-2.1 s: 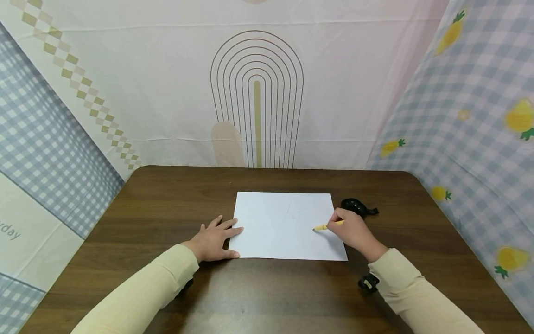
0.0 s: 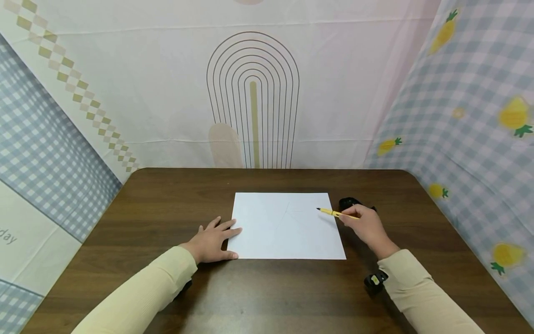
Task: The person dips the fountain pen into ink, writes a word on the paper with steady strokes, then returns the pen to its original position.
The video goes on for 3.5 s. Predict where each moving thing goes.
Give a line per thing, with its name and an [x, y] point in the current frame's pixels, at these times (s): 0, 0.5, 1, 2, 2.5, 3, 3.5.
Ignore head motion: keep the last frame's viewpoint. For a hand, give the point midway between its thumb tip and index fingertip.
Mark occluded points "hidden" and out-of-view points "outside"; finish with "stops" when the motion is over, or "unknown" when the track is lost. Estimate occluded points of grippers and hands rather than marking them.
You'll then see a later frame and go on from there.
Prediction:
yellow fountain pen: [338, 214] [341, 210] [352, 206] [373, 205] [374, 209] stops
right hand: [342, 215] [349, 212] [360, 209] [380, 210] [380, 214] [378, 217] [375, 218]

